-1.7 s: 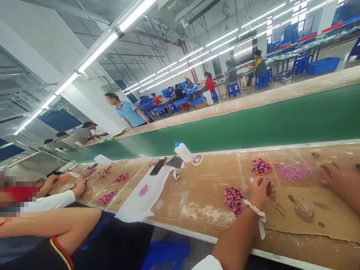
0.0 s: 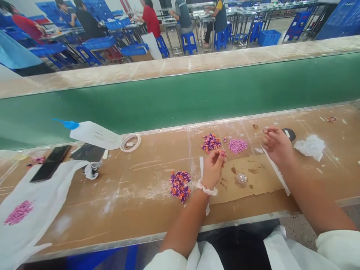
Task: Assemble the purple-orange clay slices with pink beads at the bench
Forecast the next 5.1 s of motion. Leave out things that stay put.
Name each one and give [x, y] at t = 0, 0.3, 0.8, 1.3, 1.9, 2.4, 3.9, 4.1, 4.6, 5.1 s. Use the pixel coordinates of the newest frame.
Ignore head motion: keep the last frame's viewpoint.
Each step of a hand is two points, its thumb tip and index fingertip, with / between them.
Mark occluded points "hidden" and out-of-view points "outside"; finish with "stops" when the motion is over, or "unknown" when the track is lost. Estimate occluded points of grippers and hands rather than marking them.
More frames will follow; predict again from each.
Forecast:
purple-orange clay piece: [223, 154] [221, 160] [223, 162] [224, 163] [224, 163] [225, 162] [227, 164] [228, 164] [227, 163] [235, 170]
left hand: [226, 154]/[225, 155] [225, 158]/[225, 161] [226, 161]/[227, 164] [226, 161]/[227, 165] [227, 162]/[228, 165] [227, 162]/[228, 165] [231, 162]/[232, 166] [231, 162]/[232, 166] [230, 162]/[228, 160] [238, 168]/[239, 170]
right hand: [267, 135]/[269, 131] [271, 145]/[274, 142] [272, 148]/[279, 145] [272, 149]/[281, 149] [272, 149]/[282, 149] [271, 148]/[279, 151] [249, 151]/[246, 151] [251, 150]/[249, 150] [250, 150]/[248, 149] [250, 162]/[251, 163]

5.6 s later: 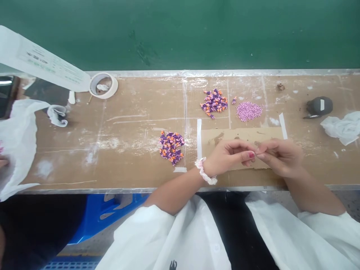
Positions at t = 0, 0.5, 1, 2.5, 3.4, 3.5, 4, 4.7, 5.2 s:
purple-orange clay piece: [252, 154] [250, 153] [249, 153] [239, 135] [237, 133] [236, 132] [241, 139] [246, 141] [245, 141]
left hand: [259, 156]/[257, 155] [256, 154]/[251, 156] [254, 154]/[252, 158] [245, 136]/[240, 133] [243, 131]/[242, 140] [242, 130]/[241, 138] [250, 139]/[244, 144] [250, 140]/[242, 149] [251, 140]/[242, 149]
right hand: [257, 154]/[257, 156] [254, 153]/[255, 154] [254, 153]/[256, 156] [255, 150]/[257, 155] [254, 150]/[257, 155] [255, 149]/[258, 154] [256, 144]/[259, 148] [251, 146]/[251, 150] [250, 147]/[250, 149]

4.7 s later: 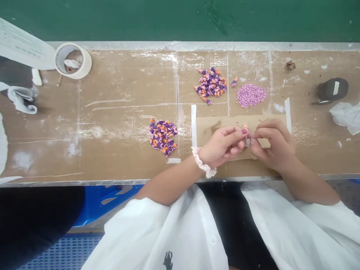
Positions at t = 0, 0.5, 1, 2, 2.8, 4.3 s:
left hand: [251, 130]/[241, 140] [252, 130]/[242, 140] [253, 132]/[242, 141] [228, 127]/[223, 132] [178, 84]/[180, 77] [262, 144]/[256, 137]
right hand: [252, 137]/[252, 141] [250, 137]/[250, 140] [250, 137]/[250, 141] [262, 126]/[264, 129] [265, 124]/[270, 130] [253, 142]/[253, 139]

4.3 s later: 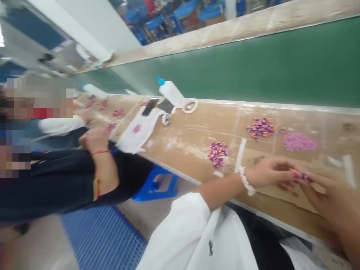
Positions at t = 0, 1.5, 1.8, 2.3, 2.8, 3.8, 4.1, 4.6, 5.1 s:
purple-orange clay piece: [304, 177] [288, 171] [288, 172] [288, 173] [289, 176] [277, 156] [279, 158] [287, 170] [286, 171]
left hand: [301, 178]/[298, 175] [292, 170]/[289, 172] [293, 172]/[289, 174] [295, 171]/[289, 178] [291, 176]/[292, 181] [284, 159]/[279, 152] [286, 160]/[279, 161] [293, 168]/[288, 173] [294, 173]/[287, 174]
right hand: [294, 179]/[294, 176] [295, 171]/[294, 174] [294, 172]/[290, 172] [290, 178]/[292, 175] [292, 178]/[293, 176] [296, 183]/[298, 187] [295, 182]/[299, 187] [294, 176]/[297, 179] [294, 179]/[295, 182]

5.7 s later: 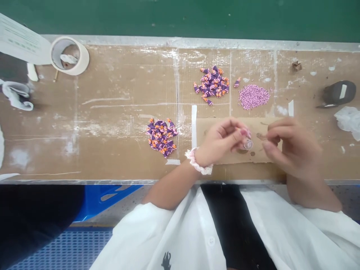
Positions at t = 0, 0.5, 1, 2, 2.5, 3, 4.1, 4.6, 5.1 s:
purple-orange clay piece: hidden hidden hidden [229, 119] [250, 137] [249, 138] hidden hidden [251, 146]
left hand: [248, 128]/[242, 130] [226, 101]/[227, 99] [182, 103]/[183, 100] [232, 122]/[226, 125] [258, 139]/[254, 138] [255, 138]/[250, 140] unknown
right hand: [262, 139]/[264, 141] [258, 109]/[255, 111] [256, 108]/[257, 112] [263, 120]/[265, 122] [255, 137]/[255, 138] [249, 141]/[252, 140] unknown

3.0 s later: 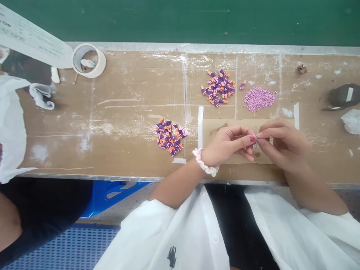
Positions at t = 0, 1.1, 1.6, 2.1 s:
purple-orange clay piece: [254, 138] hidden hidden [256, 146]

